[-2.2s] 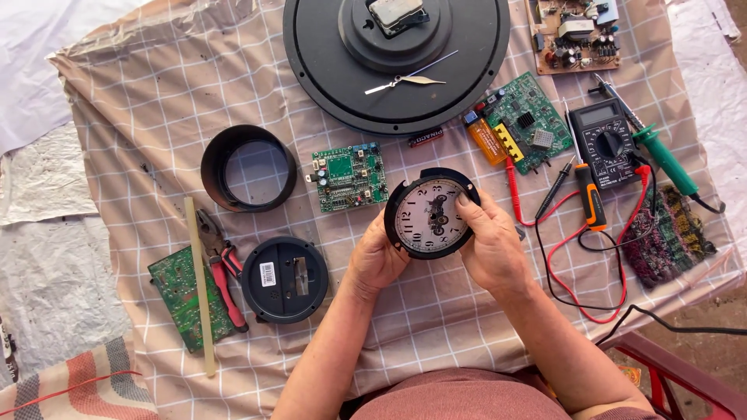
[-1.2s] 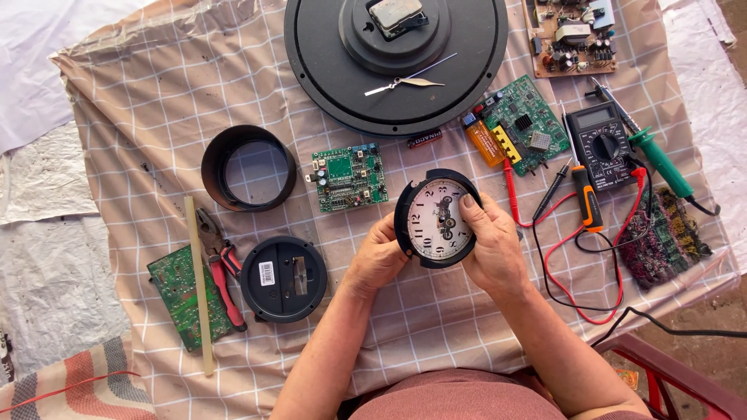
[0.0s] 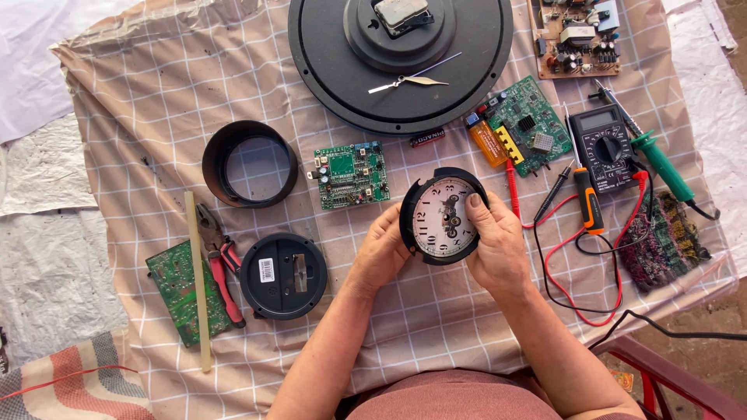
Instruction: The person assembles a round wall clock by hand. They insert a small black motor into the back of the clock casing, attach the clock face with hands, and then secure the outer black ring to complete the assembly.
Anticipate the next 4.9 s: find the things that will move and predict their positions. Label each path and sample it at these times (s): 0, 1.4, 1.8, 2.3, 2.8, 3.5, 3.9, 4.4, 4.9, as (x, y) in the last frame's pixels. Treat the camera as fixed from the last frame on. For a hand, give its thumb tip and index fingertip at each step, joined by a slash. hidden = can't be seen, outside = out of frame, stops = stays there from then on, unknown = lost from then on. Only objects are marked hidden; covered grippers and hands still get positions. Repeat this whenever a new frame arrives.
round clock dial with black rim: (444, 217) (407, 230) (416, 235) (411, 233) (408, 232) (410, 237) (405, 233) (405, 230) (401, 225)
small black clock motor: hidden (415, 220) (430, 230) (437, 224) (416, 229) (421, 235) (415, 233) (411, 228) (408, 222)
left hand: (409, 217)/(417, 209) (367, 202)/(416, 177) (375, 206)/(426, 184) (373, 198)/(431, 183) (367, 198)/(425, 188) (375, 195)/(434, 198) (369, 197)/(431, 190) (367, 201)/(412, 178) (360, 196)/(409, 175)
right hand: (473, 190)/(462, 189) (394, 287)/(409, 225) (418, 256)/(433, 226) (443, 248)/(443, 206) (443, 246)/(418, 230) (434, 258)/(411, 241) (429, 253)/(407, 237) (422, 254)/(410, 230) (416, 248)/(415, 222)

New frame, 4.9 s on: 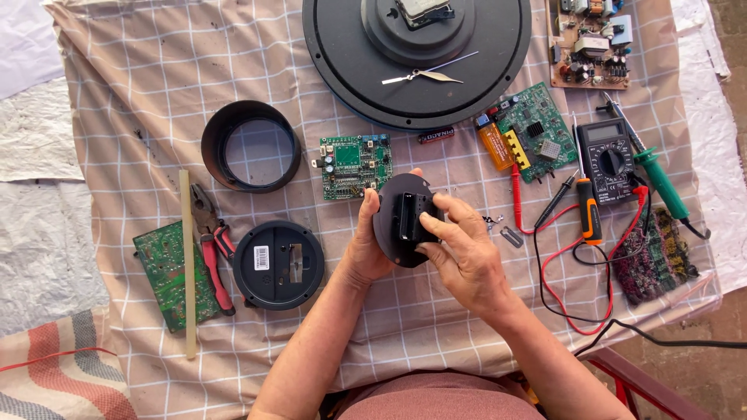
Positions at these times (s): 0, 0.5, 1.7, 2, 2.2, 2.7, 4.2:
round clock dial with black rim: (406, 220) (409, 217) (463, 283) (448, 286) (458, 270) (459, 296) (453, 302)
small black clock motor: (414, 218) (419, 212) (476, 278) (461, 280) hidden hidden hidden
left hand: (368, 187)/(417, 170) (374, 192)/(418, 167) (441, 249)/(482, 233) (417, 255)/(456, 252) (441, 274)/(425, 239) (441, 286)/(440, 281) (449, 305)/(435, 274)
right hand: (420, 245)/(422, 219) (422, 236)/(430, 217) (473, 302)/(483, 285) (440, 318)/(471, 282) (464, 304)/(485, 265) (480, 313)/(478, 291) (465, 309)/(470, 299)

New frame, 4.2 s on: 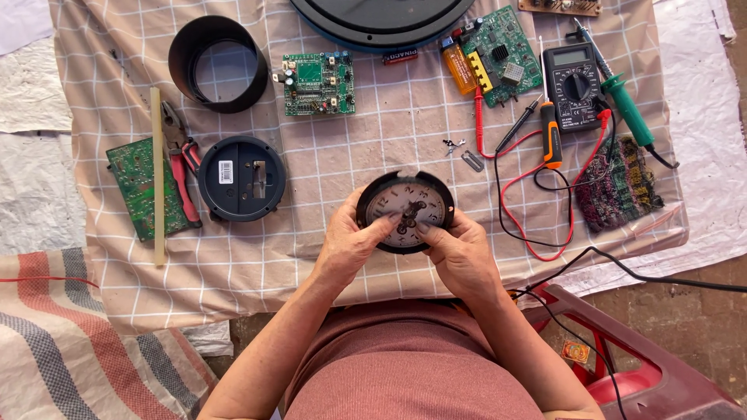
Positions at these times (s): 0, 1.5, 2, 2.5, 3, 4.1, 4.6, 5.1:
round clock dial with black rim: (405, 212) (409, 211) (392, 208) (389, 196) (391, 195) (435, 197) (379, 199) (379, 169)
left hand: (399, 213)/(389, 187) (392, 203)/(366, 174) (365, 191)/(386, 160) (358, 165)/(407, 150) (364, 156)/(418, 154) (423, 188)/(426, 198) (370, 197)/(369, 197) (370, 159)/(370, 161)
right hand: (417, 220)/(422, 211) (420, 215)/(425, 205) (391, 253)/(411, 211) (404, 204)/(417, 189) (404, 207)/(410, 184) (447, 201)/(451, 183) (428, 216)/(430, 199) (466, 147)/(467, 144)

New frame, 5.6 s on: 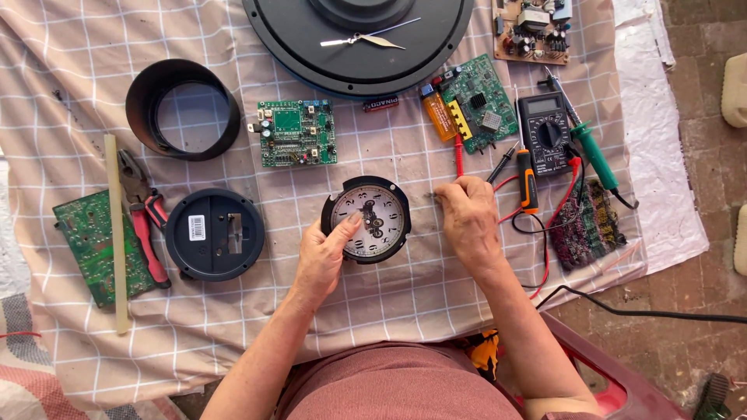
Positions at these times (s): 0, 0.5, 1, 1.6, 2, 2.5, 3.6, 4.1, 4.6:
thin black clock hand: (435, 197) (432, 198) (443, 209) (397, 221) (381, 223) stops
left hand: (358, 213)/(358, 212) (363, 212)/(363, 211) (365, 210)/(364, 209) (372, 212)/(370, 213) (371, 216)/(370, 216) (372, 220)/(370, 213) (374, 228)/(366, 211) stops
right hand: (442, 194)/(438, 194) (436, 205)/(437, 186) (448, 211)/(437, 193) (409, 235)/(402, 222) (389, 227)/(384, 223) (390, 223)/(385, 222) (388, 228)/(384, 225) (386, 227)/(406, 184) (382, 230)/(402, 180)

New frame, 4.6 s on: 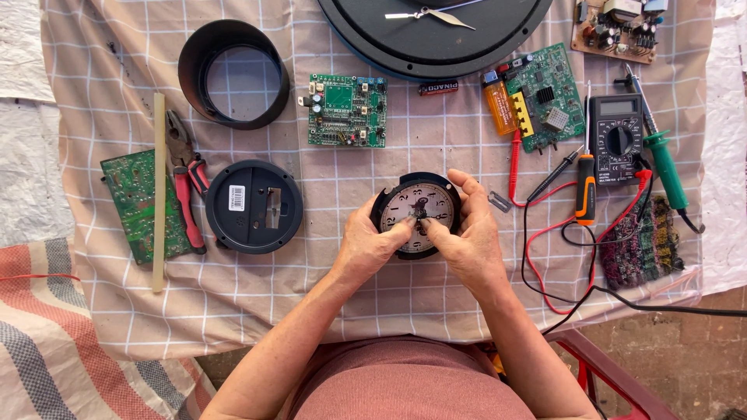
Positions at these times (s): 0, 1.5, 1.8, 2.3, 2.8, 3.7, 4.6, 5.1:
right hand: (423, 223)/(451, 173) (429, 221)/(446, 177) (426, 221)/(445, 177) (428, 220)/(446, 176) (434, 206)/(445, 178) (426, 219)/(446, 178) stops

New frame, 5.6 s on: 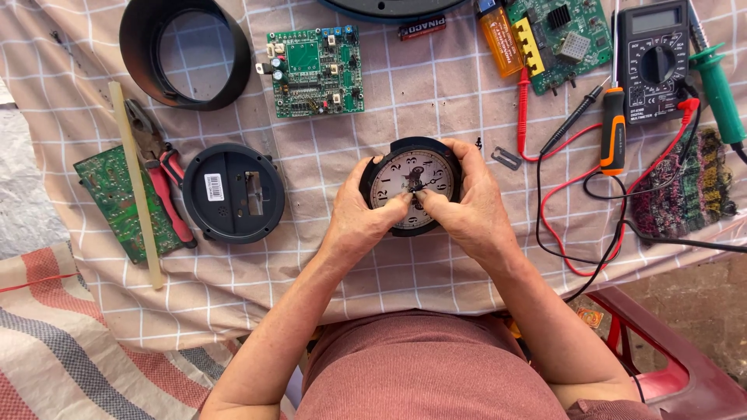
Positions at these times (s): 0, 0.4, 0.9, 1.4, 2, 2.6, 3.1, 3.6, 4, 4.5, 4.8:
round clock dial with black rim: (411, 187) (411, 187) (411, 187) (411, 193) (432, 212) (386, 262) (382, 280) (411, 249) (447, 248) (471, 245) (467, 269)
small black clock motor: hidden hidden hidden hidden hidden (400, 262) (395, 277) (424, 243) hidden hidden hidden
thin black clock hand: (424, 186) (423, 186) (421, 185) (422, 190) (442, 209) hidden hidden hidden (448, 242) (476, 237) (472, 263)
left hand: (408, 195)/(394, 162) (407, 195)/(394, 163) (413, 189)/(389, 155) (408, 187)/(392, 164) (369, 209)/(368, 185) (326, 226)/(400, 210) (325, 244)/(412, 219) (369, 205)/(438, 192) (354, 277)/(365, 209) (216, 149)/(90, 86) (253, 106)/(213, 67)
right hand: (419, 190)/(437, 142) (422, 190)/(438, 143) (422, 188)/(434, 145) (425, 191)/(440, 145) (453, 230)/(455, 208) (398, 316)/(414, 292) (415, 297)/(424, 268) (436, 262)/(437, 226) (468, 255)/(462, 213) (504, 244)/(475, 213) (482, 286)/(473, 243)

